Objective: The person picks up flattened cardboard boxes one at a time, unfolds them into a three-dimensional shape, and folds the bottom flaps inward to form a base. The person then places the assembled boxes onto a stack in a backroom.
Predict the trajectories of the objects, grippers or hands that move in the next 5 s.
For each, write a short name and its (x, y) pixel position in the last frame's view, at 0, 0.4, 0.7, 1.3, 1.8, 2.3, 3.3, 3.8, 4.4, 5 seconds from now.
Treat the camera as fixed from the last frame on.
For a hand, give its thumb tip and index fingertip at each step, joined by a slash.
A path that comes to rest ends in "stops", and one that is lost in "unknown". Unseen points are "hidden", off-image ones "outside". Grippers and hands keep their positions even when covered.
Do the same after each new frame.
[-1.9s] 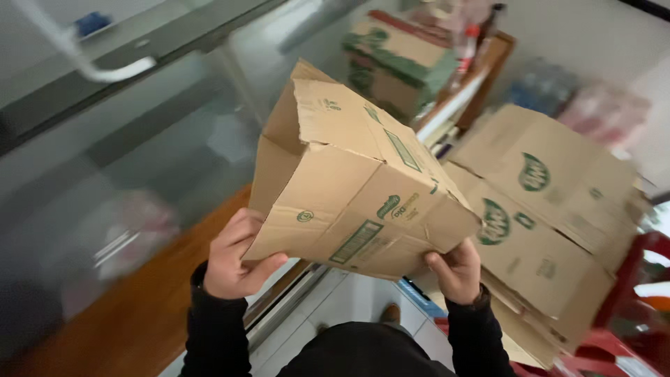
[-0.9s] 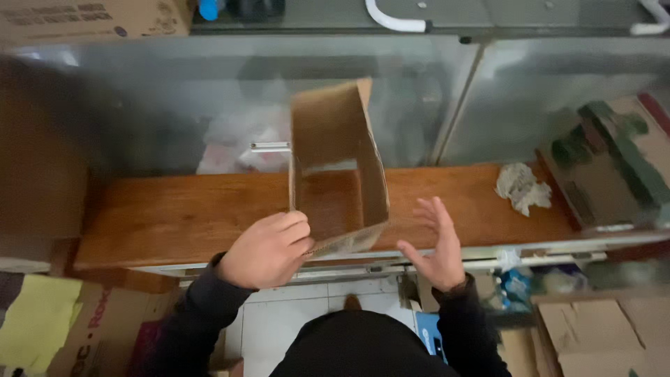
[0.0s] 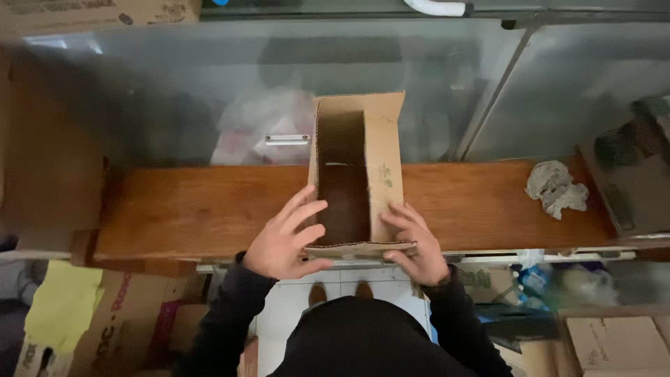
small brown cardboard box: (356, 178) (358, 174) (360, 179) (364, 179) (367, 180) (364, 176) (363, 177) (364, 181) (368, 186) (364, 186)
left hand: (333, 259)/(328, 231) (321, 239)/(308, 224) (317, 221)/(312, 226) (327, 227)/(327, 212) (327, 226)/(330, 210) (330, 230)/(331, 210) (357, 244)/(363, 209) (353, 140)/(348, 134) (349, 130)/(362, 103) (364, 118)/(350, 131)
right hand: (378, 254)/(394, 242) (386, 249)/(377, 226) (392, 231)/(387, 222) (393, 221)/(406, 176) (372, 177)/(394, 126) (352, 164)/(393, 108) (360, 162)/(380, 111) (358, 153)/(375, 116) (371, 150)/(377, 115) (372, 148)/(372, 118)

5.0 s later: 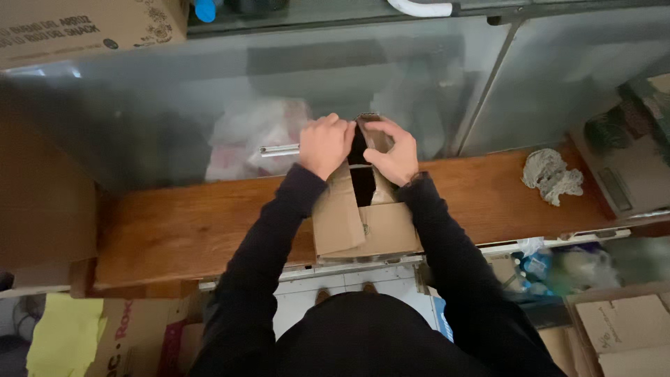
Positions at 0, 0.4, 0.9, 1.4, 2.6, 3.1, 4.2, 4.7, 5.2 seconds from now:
small brown cardboard box: (363, 191) (366, 190) (366, 191) (363, 192) (365, 191) (366, 196) (372, 206) (367, 164) (337, 194)
left hand: (358, 122)/(345, 136) (355, 124)/(347, 136) (360, 124)/(356, 124) (359, 121)/(350, 134) (346, 140)/(346, 136) (332, 158)/(336, 154) (306, 197)/(306, 171) (298, 214)/(298, 177) (282, 219)/(286, 213)
right hand: (369, 152)/(366, 122) (373, 151)/(370, 124) (370, 155)/(373, 123) (366, 156)/(374, 115) (381, 152)/(376, 134) (363, 164)/(365, 149) (420, 192)/(412, 174) (418, 224)/(422, 193) (401, 220)/(387, 186)

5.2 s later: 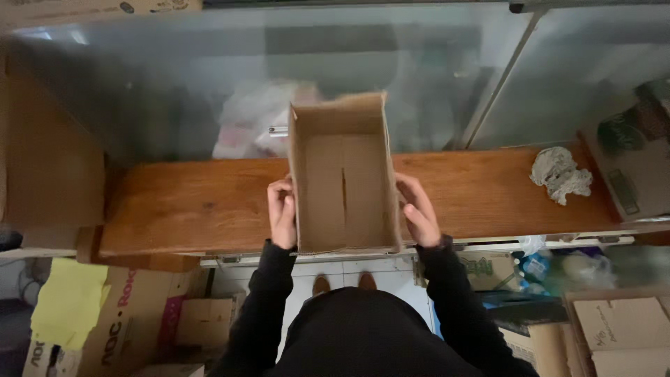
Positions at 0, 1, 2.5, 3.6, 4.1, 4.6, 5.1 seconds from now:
small brown cardboard box: (342, 176) (345, 179) (355, 183) (354, 191) (361, 200) (363, 207) (362, 208)
left hand: (286, 197)/(290, 192) (312, 135)/(321, 118) (342, 150)/(329, 98) (352, 162)/(340, 152) (350, 158)/(342, 155) (346, 159)/(344, 151) (371, 150)/(349, 152)
right hand: (405, 205)/(393, 171) (375, 240)/(380, 235) (378, 218)/(392, 190) (375, 158)/(382, 142) (364, 170)/(380, 159) (384, 168)/(389, 152) (370, 171)/(379, 153)

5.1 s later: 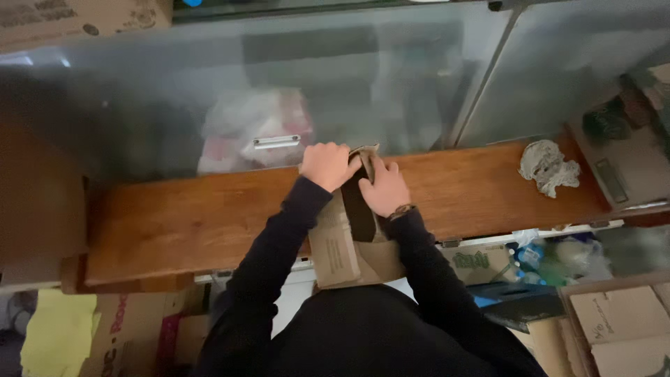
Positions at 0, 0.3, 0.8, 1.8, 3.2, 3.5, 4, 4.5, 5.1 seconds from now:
small brown cardboard box: (355, 218) (353, 219) (350, 218) (350, 221) (342, 213) (315, 220) (282, 302) outside outside
left hand: (360, 159)/(338, 161) (353, 155)/(342, 164) (352, 170)/(352, 170) (311, 204)/(300, 182) (312, 238)/(293, 209) (300, 262)/(266, 235) (305, 353)/(256, 350) outside outside
right hand: (361, 180)/(369, 160) (352, 170)/(373, 157) (384, 159)/(386, 155) (364, 242)/(388, 190) (367, 232)/(376, 192) (348, 227)/(344, 187) (323, 283)/(287, 253) (272, 352)/(233, 324) outside

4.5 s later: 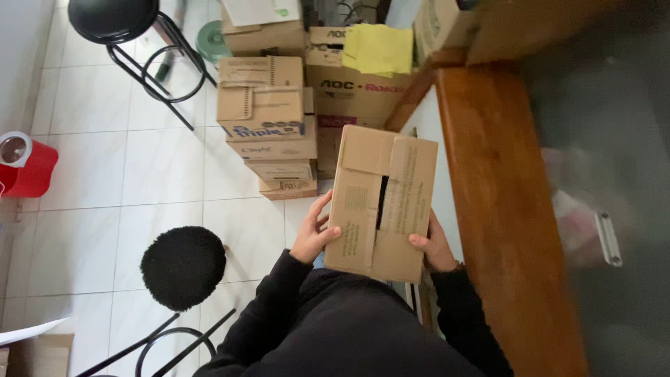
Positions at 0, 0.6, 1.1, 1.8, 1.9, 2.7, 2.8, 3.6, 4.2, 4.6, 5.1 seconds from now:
small brown cardboard box: (381, 203) (324, 90) (267, 67) (250, 62) (250, 62) (250, 60) (250, 60) (250, 60) (250, 60) (250, 60) hidden
left hand: (340, 230)/(330, 191) (256, 182)/(259, 138) (215, 98)/(198, 88) (194, 50)/(203, 56) (194, 47)/(203, 54) (180, 57)/(191, 56) (177, 54)/(187, 54) (234, 46)/(253, 27) (348, 194)/(371, 199) (390, 349)/(404, 361) outside
right hand: (404, 236)/(415, 196) (348, 136)/(356, 106) (341, 80)/(354, 63) (307, 62)/(313, 63) (305, 64)/(311, 64) (316, 58)/(319, 61) (318, 57)/(322, 61) (350, 122)/(357, 120) (394, 281)/(399, 261) outside outside

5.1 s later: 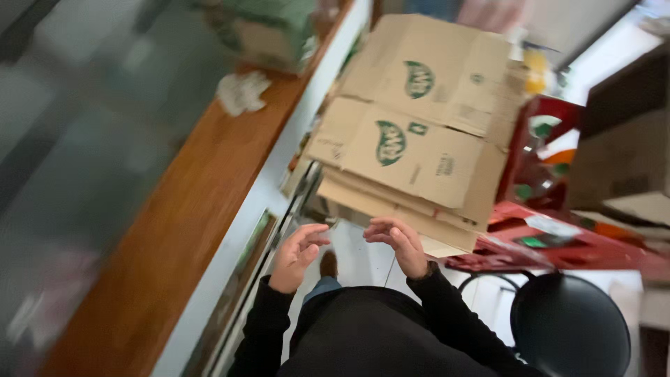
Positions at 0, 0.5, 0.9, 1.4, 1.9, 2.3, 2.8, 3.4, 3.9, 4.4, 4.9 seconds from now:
Tang cardboard box: (414, 110) (414, 110) (414, 116) (408, 123) (403, 137) (393, 142) (370, 126) (242, 163) (144, 258) (139, 285) (60, 327)
left hand: (317, 245)/(325, 228) (312, 155)/(313, 152) (319, 151)/(313, 141) (325, 150)/(313, 147) (327, 155)/(311, 159) (309, 170)/(302, 153) (282, 196)/(270, 174) (193, 300)/(168, 276) outside outside outside
right hand: (393, 229)/(372, 220) (437, 204)/(437, 198) (459, 189)/(468, 182) (452, 185)/(478, 171) (452, 193)/(463, 185) (450, 202)/(461, 184) (436, 210)/(440, 192) (347, 215)/(337, 193) (246, 261)/(231, 245) (228, 297)/(215, 283) (158, 275)/(151, 239)

